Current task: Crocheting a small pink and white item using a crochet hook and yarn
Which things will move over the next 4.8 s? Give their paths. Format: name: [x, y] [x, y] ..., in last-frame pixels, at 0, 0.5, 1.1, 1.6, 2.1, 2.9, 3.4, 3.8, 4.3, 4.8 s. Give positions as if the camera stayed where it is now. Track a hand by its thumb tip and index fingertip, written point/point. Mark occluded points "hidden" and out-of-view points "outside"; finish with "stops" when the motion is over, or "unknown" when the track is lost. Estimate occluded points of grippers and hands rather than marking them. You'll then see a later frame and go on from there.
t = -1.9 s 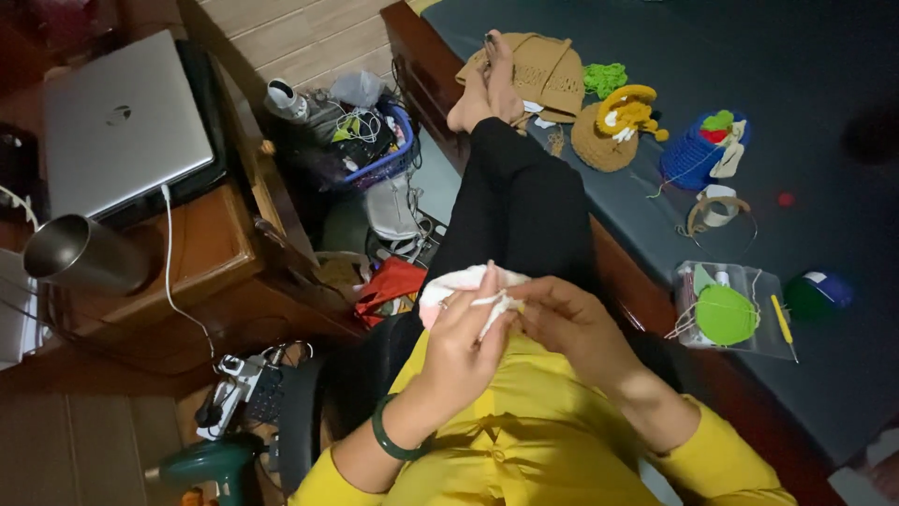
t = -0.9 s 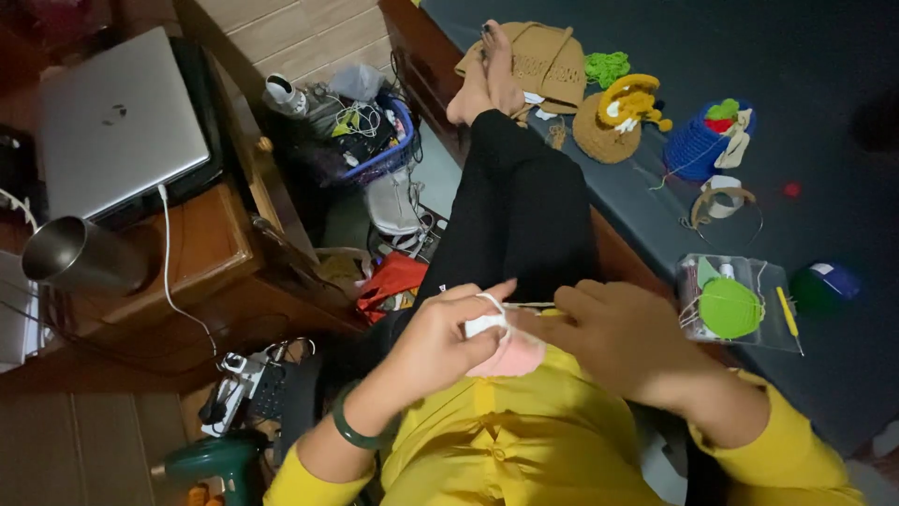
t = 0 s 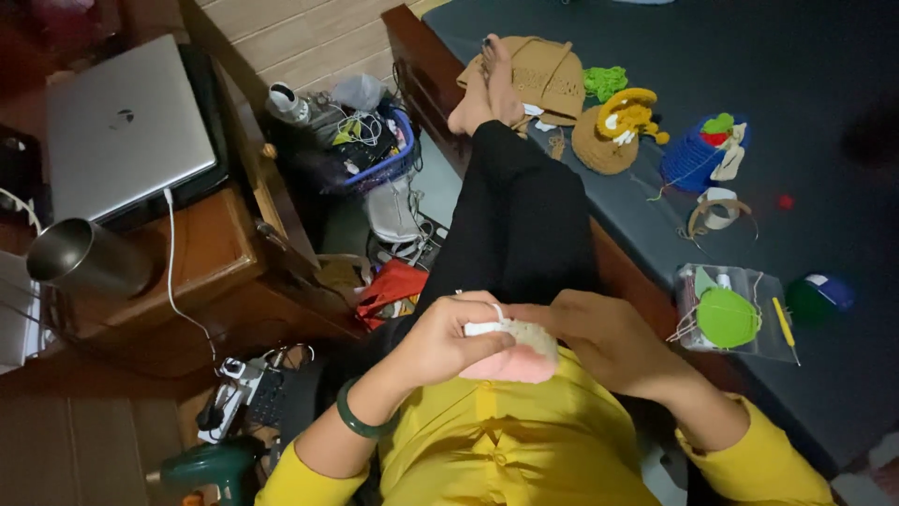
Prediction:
pink and white crochet piece: [514, 354] [474, 286] [506, 377] [507, 366] [502, 366] [501, 373] [514, 359] [497, 337] [508, 370] [513, 368]
yellow-handled crochet hook: hidden hidden [531, 335] [532, 320] [521, 318] [521, 326] [523, 317] [524, 312] [528, 324] [528, 318]
left hand: [510, 342]/[513, 335] [512, 319]/[521, 282] [497, 351]/[500, 349] [510, 337]/[518, 290] [501, 336]/[501, 309] [495, 340]/[500, 324] [511, 341]/[513, 335] [513, 321]/[508, 295] [505, 352]/[511, 339] [520, 350]/[512, 339]
right hand: [565, 322]/[514, 312] [537, 324]/[521, 302] [551, 326]/[558, 339] [547, 325]/[518, 311] [552, 316]/[527, 311] [549, 321]/[527, 327] [556, 335]/[511, 324] [525, 314]/[501, 291] [540, 308]/[568, 346] [553, 337]/[521, 321]

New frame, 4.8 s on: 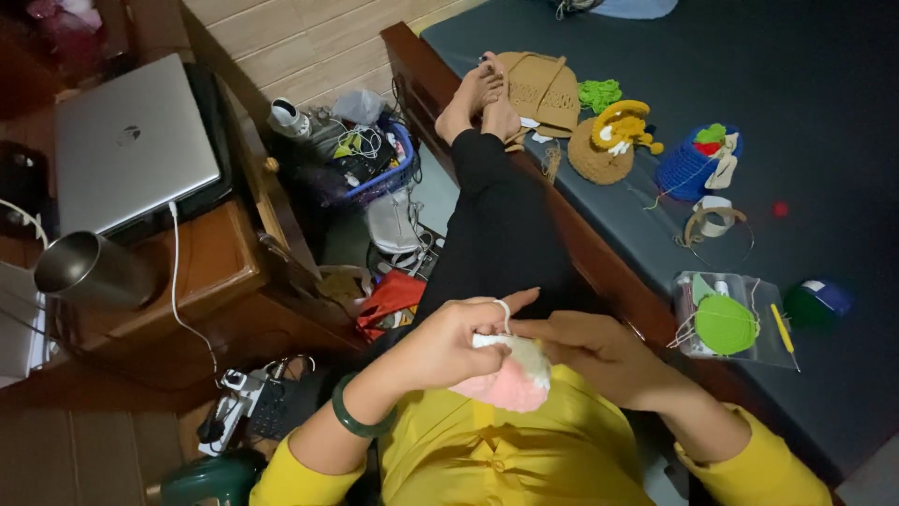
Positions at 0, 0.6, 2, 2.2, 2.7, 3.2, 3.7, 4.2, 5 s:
pink and white crochet piece: [510, 374] [515, 376] [467, 302] [504, 323] [489, 356] [467, 349] [480, 343] [486, 323] [479, 361]
yellow-handled crochet hook: [525, 325] [525, 316] [531, 315] [535, 312] [492, 325] [456, 336] hidden hidden hidden
left hand: [517, 356]/[509, 345] [505, 335]/[502, 305] [507, 324]/[513, 281] [499, 324]/[506, 300] [463, 322]/[467, 268] [422, 348]/[420, 308] [431, 336]/[461, 327] [494, 349]/[494, 331] [472, 344]/[474, 340]
right hand: [549, 344]/[518, 328] [566, 328]/[533, 300] [543, 324]/[526, 292] [546, 324]/[532, 295] [548, 333]/[502, 326] [515, 335]/[475, 330] [533, 327]/[506, 319] [537, 331]/[502, 317] [537, 326]/[496, 323]

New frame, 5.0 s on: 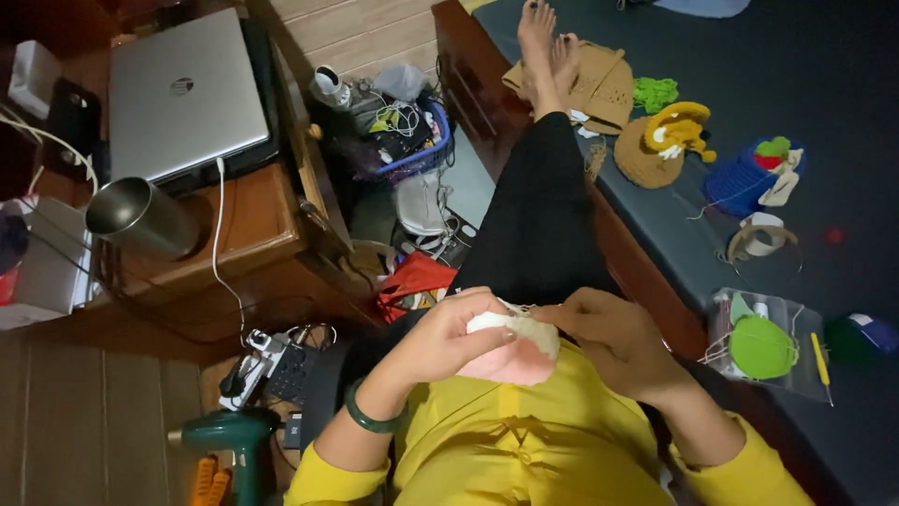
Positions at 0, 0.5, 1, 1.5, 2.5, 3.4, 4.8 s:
pink and white crochet piece: [513, 350] [503, 336] [478, 278] [507, 313] [517, 326] [515, 349] [535, 353]
left hand: [509, 332]/[510, 328] [506, 328]/[507, 321] [514, 308]/[502, 300] [512, 318]/[518, 313] [530, 326]/[535, 295] [506, 330]/[511, 326] [528, 330]/[537, 327]
right hand: [577, 322]/[536, 313] [567, 328]/[531, 320] [532, 307]/[518, 293] [569, 337]/[546, 322] [549, 323]/[528, 289] [567, 319]/[528, 325] [585, 329]/[536, 318]

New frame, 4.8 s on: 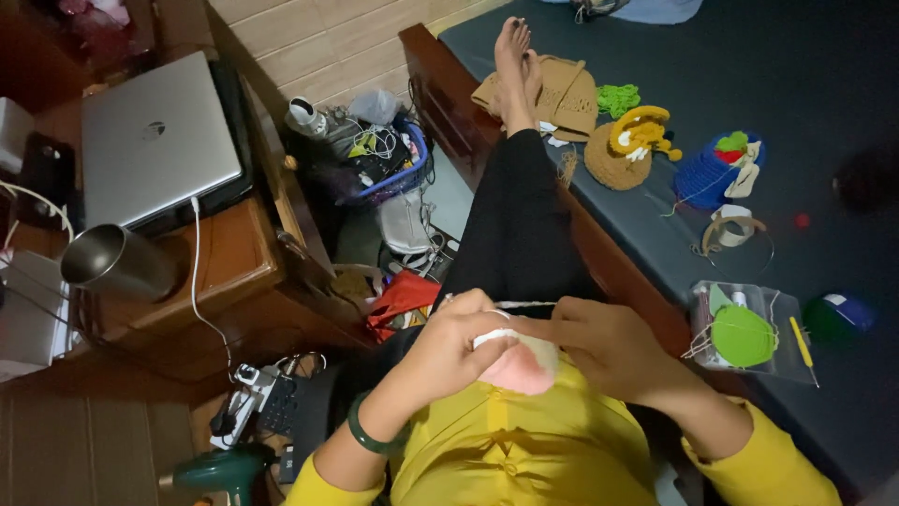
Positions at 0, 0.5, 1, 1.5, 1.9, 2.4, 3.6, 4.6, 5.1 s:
pink and white crochet piece: [518, 361] [504, 336] [501, 367] [490, 324] [510, 353] [512, 366] [505, 343] [496, 321] [501, 342]
yellow-handled crochet hook: hidden [525, 316] [527, 331] [529, 333] [530, 335] [532, 337] [543, 314] [528, 316] [520, 316]
left hand: [509, 339]/[518, 335] [512, 323]/[509, 306] [500, 348]/[521, 323] [507, 324]/[515, 290] [509, 341]/[504, 333] [498, 359]/[497, 353] [507, 342]/[509, 306] [490, 331]/[501, 312] [509, 329]/[494, 278]
right hand: [564, 333]/[515, 327] [536, 317]/[528, 294] [558, 328]/[537, 330] [533, 327]/[509, 311] [535, 333]/[522, 311] [564, 334]/[538, 329] [543, 318]/[527, 295] [546, 344]/[518, 322] [529, 325]/[526, 311]

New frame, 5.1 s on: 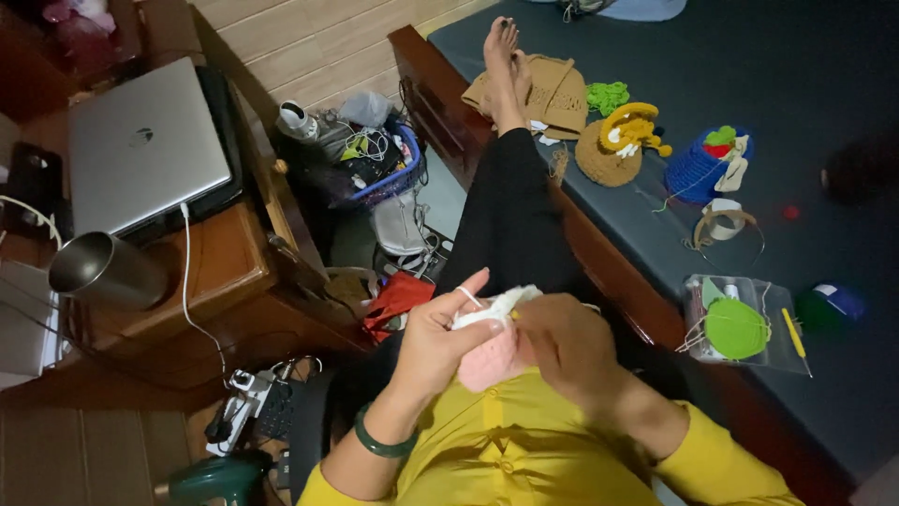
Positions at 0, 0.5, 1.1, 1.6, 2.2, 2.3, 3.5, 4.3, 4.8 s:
pink and white crochet piece: [496, 342] [507, 361] [506, 362] [500, 368] [508, 340] [503, 326] [521, 364] [518, 370] [516, 370]
yellow-handled crochet hook: [514, 315] hidden hidden hidden hidden hidden hidden [534, 329] [532, 332]
left hand: [503, 328]/[488, 277] [504, 346]/[512, 335] [503, 343]/[513, 330] [488, 353]/[494, 348] [515, 335]/[498, 321] [506, 330]/[506, 324] [512, 334]/[524, 314] [515, 349]/[519, 336] [519, 352]/[512, 343]
right hand: [523, 324]/[520, 309] [541, 343]/[506, 320] [548, 331]/[521, 318] [542, 342]/[517, 348] [555, 330]/[526, 311] [563, 335]/[522, 322] [536, 326]/[515, 307] [572, 336]/[542, 321] [564, 335]/[539, 326]

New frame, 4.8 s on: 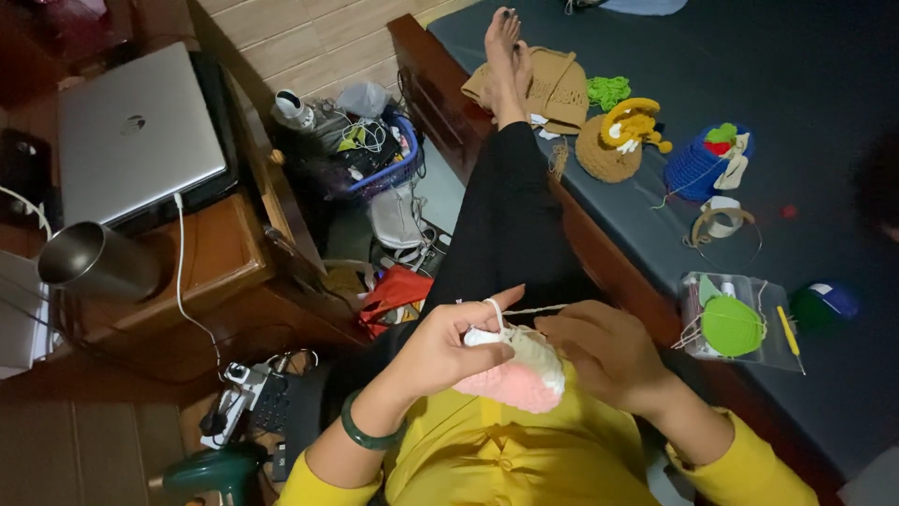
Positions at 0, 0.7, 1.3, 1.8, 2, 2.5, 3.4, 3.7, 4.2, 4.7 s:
yellow-handled crochet hook: [531, 330] [535, 327] [531, 326] [530, 324] [531, 324] [537, 337] [517, 309] [539, 313] [547, 326] [538, 331]
left hand: [519, 351]/[511, 342] [508, 344]/[508, 340] [507, 342]/[528, 311] [505, 344]/[524, 290] [504, 346]/[524, 289] [511, 350]/[512, 345] [503, 324]/[480, 264] [506, 328]/[508, 316] [498, 347]/[493, 342] [497, 352]/[492, 347]
right hand: [564, 334]/[538, 324] [558, 327]/[542, 322] [555, 325]/[535, 323] [566, 326]/[538, 323] [560, 318]/[541, 318] [564, 330]/[547, 324] [546, 325]/[525, 306] [548, 300]/[533, 312] [543, 325]/[563, 349] [552, 329]/[554, 333]

